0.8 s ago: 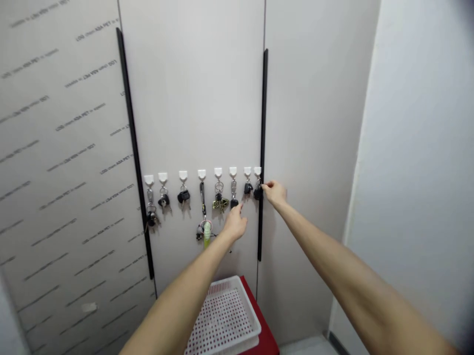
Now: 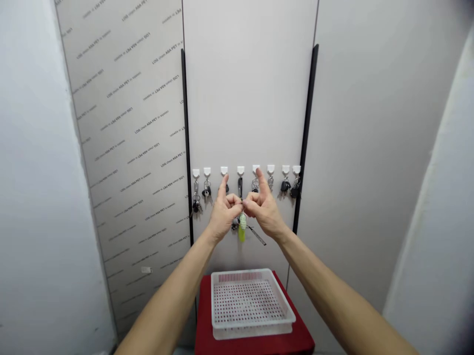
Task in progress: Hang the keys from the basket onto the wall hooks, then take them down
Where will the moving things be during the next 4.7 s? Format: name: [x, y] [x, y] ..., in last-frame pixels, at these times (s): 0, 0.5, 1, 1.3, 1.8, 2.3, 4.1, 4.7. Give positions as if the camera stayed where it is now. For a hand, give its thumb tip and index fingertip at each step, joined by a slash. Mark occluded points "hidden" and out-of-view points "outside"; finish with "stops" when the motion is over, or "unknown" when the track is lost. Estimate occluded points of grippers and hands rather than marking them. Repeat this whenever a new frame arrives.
black keys on metal clip: [196, 203] [196, 203] [204, 205] [196, 198] [183, 186] [196, 178] [245, 289] hidden
small black key bunch: [207, 191] [207, 191] [207, 188] [202, 177] [200, 181] [205, 175] [254, 303] hidden
keys with black fobs: [227, 189] [227, 189] [223, 187] [216, 174] [207, 195] [214, 200] [270, 309] hidden
lanyard keychain with neon green tag: [241, 226] [241, 226] [241, 226] [241, 226] [241, 226] [241, 226] [233, 250] [239, 300]
key bunch with brass ornaments: [256, 185] [256, 185] [256, 185] [256, 185] [256, 185] [256, 185] [251, 219] [266, 296]
left hand: [245, 205]/[226, 176] [208, 202]/[195, 187] [204, 189]/[204, 188] [199, 176]/[198, 180] [199, 176]/[194, 182] [203, 162]/[201, 168] [245, 216]/[249, 220] [263, 256]/[261, 251]
right hand: [246, 201]/[259, 171] [227, 196]/[230, 188] [226, 183]/[227, 188] [219, 172]/[220, 177] [212, 188]/[210, 189] [216, 193]/[216, 195] [249, 208]/[248, 213] [276, 227]/[272, 225]

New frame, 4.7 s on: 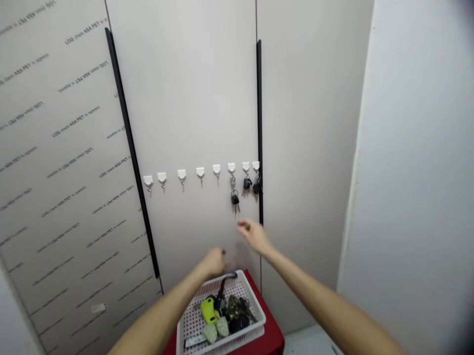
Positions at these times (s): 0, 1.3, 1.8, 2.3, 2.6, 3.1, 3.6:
black-headed keys on ring: [247, 184] [237, 241] [240, 298] [240, 298] hidden hidden hidden
dark key bunch with round fob: [257, 187] [257, 187] [258, 186] [256, 176] [233, 276] hidden hidden
left hand: [228, 262]/[228, 257] [237, 235]/[239, 236] [232, 279]/[234, 275] [220, 280]/[223, 275] [204, 294]/[207, 289] [173, 219]/[184, 243] [171, 215]/[180, 243]
right hand: [239, 228]/[236, 227] [242, 233]/[236, 236] [258, 188]/[259, 187] [259, 169]/[257, 170] [236, 271]/[237, 277] [207, 208]/[204, 233] [203, 208]/[199, 235]

